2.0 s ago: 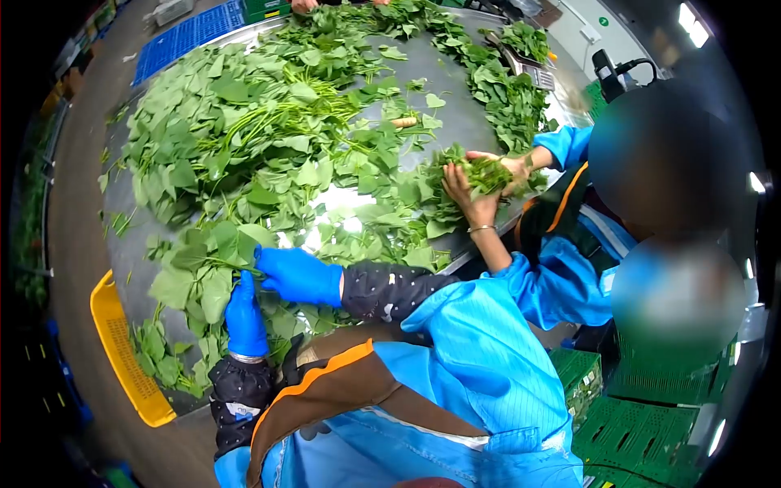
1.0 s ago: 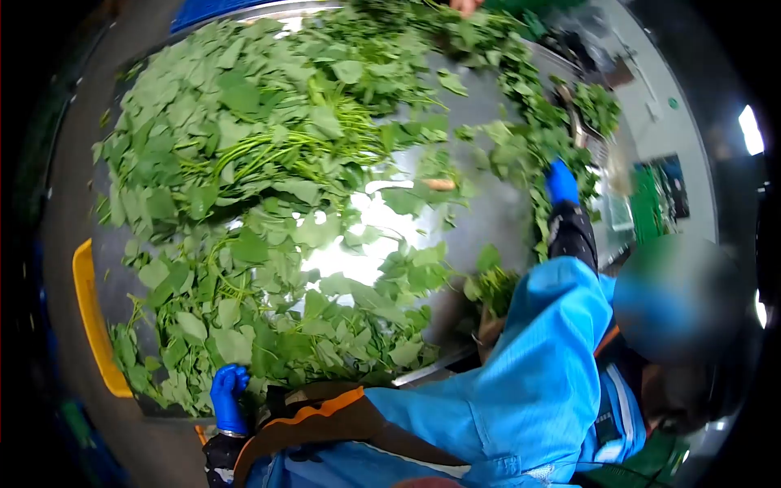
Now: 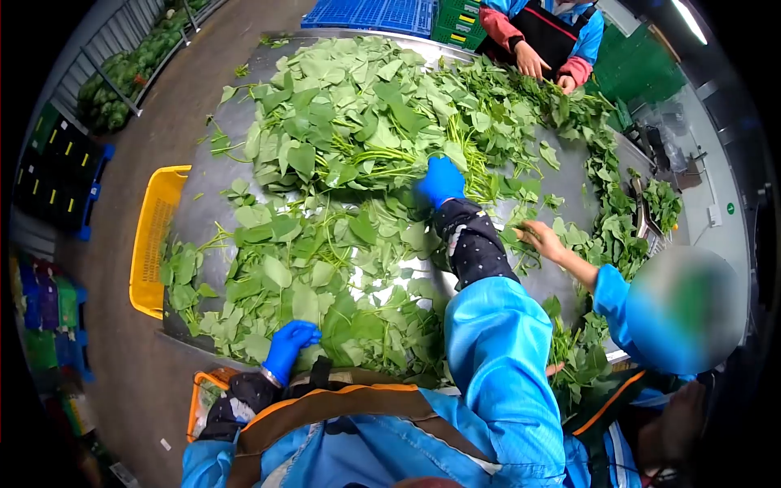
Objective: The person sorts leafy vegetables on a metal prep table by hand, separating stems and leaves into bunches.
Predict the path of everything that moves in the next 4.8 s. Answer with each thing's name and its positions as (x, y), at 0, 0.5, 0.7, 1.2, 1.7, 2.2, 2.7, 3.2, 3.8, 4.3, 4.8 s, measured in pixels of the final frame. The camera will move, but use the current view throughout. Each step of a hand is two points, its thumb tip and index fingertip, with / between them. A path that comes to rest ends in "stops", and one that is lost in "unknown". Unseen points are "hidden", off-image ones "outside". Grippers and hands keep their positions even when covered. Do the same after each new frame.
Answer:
wooden-handled knife: (501, 226) (501, 226) (501, 226) (501, 226) (501, 226) (501, 226) (501, 226) (501, 226) (501, 226) (501, 226) (457, 199)
thick bunch of leafy stems: (366, 165) (316, 210) (289, 258) (310, 269) (322, 283) (304, 372) (235, 246) (166, 258) (142, 399) (144, 405) (210, 261)
heap of loose leaves: (323, 293) (323, 293) (323, 293) (323, 293) (323, 293) (323, 293) (323, 293) (257, 280) (195, 279) (156, 249) (184, 239)
left hand: (308, 331)/(314, 326) (331, 233)/(351, 239) (288, 247)/(305, 251) (313, 308)/(313, 296) (333, 336)/(341, 328) (321, 385)/(334, 364) (258, 276)/(262, 258) (185, 273)/(175, 242) (130, 384)/(121, 375) (139, 397)/(130, 387) (233, 295)/(237, 281)
right hand: (424, 180)/(431, 161) (362, 285)/(362, 263) (410, 267)/(413, 250) (301, 336)/(314, 317) (326, 335)/(324, 326) (332, 389)/(328, 369) (431, 348)/(445, 330) (246, 291)/(256, 264) (273, 322)/(261, 271) (155, 292)/(151, 268) (454, 219)/(465, 214)

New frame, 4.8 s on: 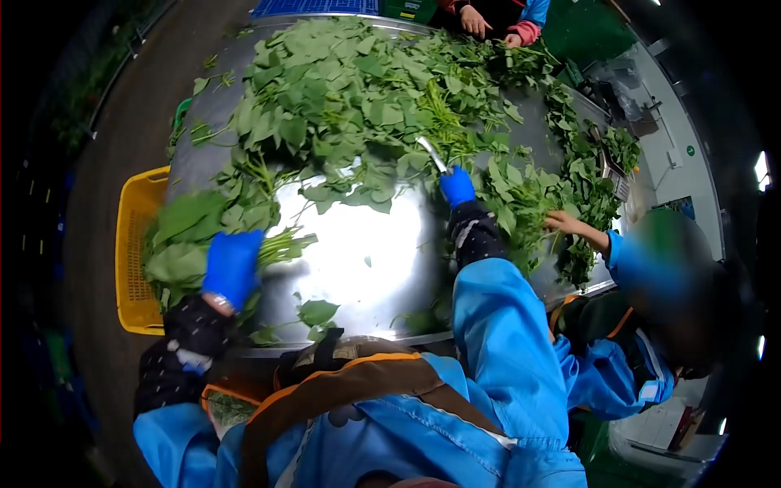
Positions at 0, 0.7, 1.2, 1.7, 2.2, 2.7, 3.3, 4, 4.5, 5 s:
wooden-handled knife: (436, 159) (400, 265) (399, 271) (392, 288) (439, 287) (453, 277) stops
thick bunch of leafy stems: (214, 244) (312, 241) (305, 238) (321, 320) (301, 300) (346, 229) stops
bunch of long-stemmed greens: hidden hidden hidden hidden hidden hidden hidden (260, 256) (271, 254) (221, 284)
left hand: (254, 264)/(258, 246) (352, 246)/(356, 239) (353, 245)/(352, 238) (340, 293)/(341, 288) (340, 296)/(356, 280) (309, 287)/(323, 266) (323, 284)/(326, 283) (304, 286)/(309, 278) (313, 310)/(304, 305) (304, 317)/(294, 318)
right hand: (444, 170)/(452, 165) (397, 274)/(402, 265) (403, 291)/(408, 283) (388, 294)/(390, 282) (438, 292)/(440, 282) (419, 287)/(420, 281) (374, 268)/(373, 268) (430, 268)/(416, 269) (314, 305)/(314, 311) (294, 268)/(283, 263)

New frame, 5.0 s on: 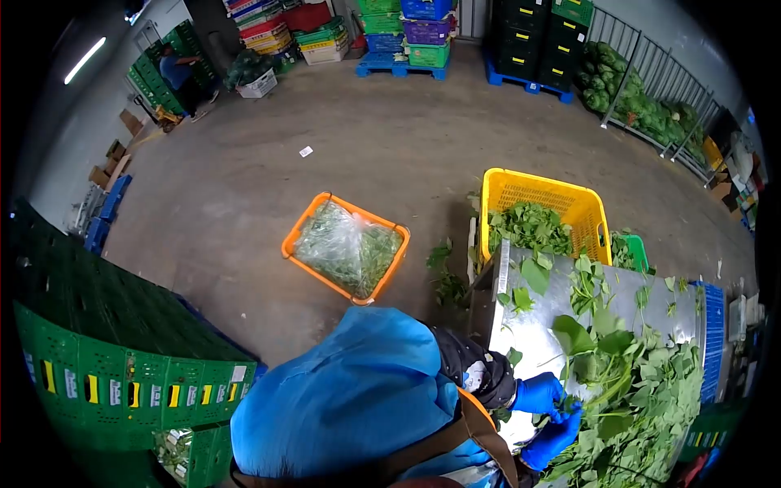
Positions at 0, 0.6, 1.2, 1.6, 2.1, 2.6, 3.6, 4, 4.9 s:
bunch of long-stemmed greens: (588, 360) (585, 364) (541, 313) (552, 341) (562, 348) (570, 356) (585, 375) (586, 332) (527, 322)
left hand: (550, 424)/(547, 413) (569, 420)/(569, 428) (556, 360)/(555, 373) (538, 387)/(533, 401) (553, 394)/(546, 407) (556, 405)/(549, 416) (570, 418)/(557, 424) (586, 377)/(582, 388) (522, 346)/(519, 357)
right hand: (581, 418)/(580, 405) (541, 420)/(535, 418) (544, 447)/(552, 442) (541, 462)/(535, 464) (549, 465)/(544, 462) (550, 478)/(546, 471) (554, 431)/(552, 431) (538, 480)/(547, 483) (536, 375)/(536, 385)

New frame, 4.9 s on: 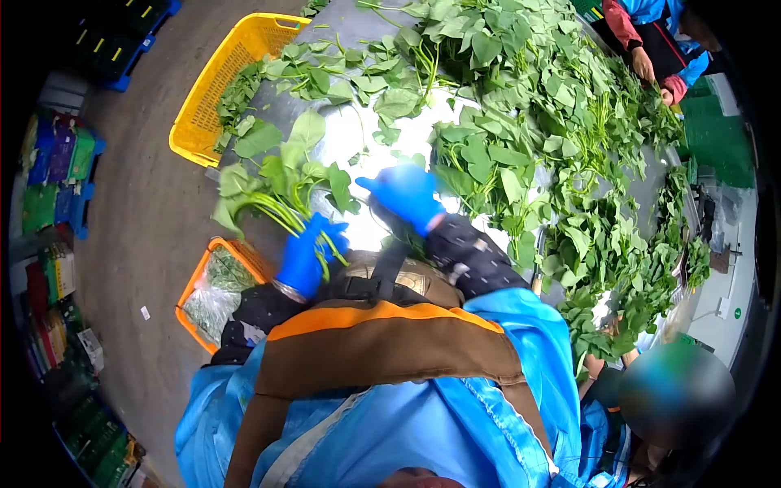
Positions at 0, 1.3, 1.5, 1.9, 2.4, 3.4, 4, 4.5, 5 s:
bunch of long-stemmed greens: (281, 195) (324, 153) (344, 139) (311, 105) (320, 115) (375, 122) (328, 123) (360, 136) (367, 141)
left hand: (309, 209)/(326, 214) (390, 191)/(403, 183) (420, 188)/(430, 180) (380, 137)/(394, 135) (386, 153)/(395, 150) (399, 181)/(409, 174) (384, 170)/(406, 153) (412, 183)/(429, 167) (415, 189)/(431, 174)
right hand: (365, 191)/(383, 190) (497, 229)/(494, 233) (468, 228)/(470, 230) (439, 250)/(439, 239) (424, 199)/(418, 192) (416, 198)/(403, 205) (461, 190)/(450, 180) (428, 204)/(425, 201) (403, 223)/(407, 214)

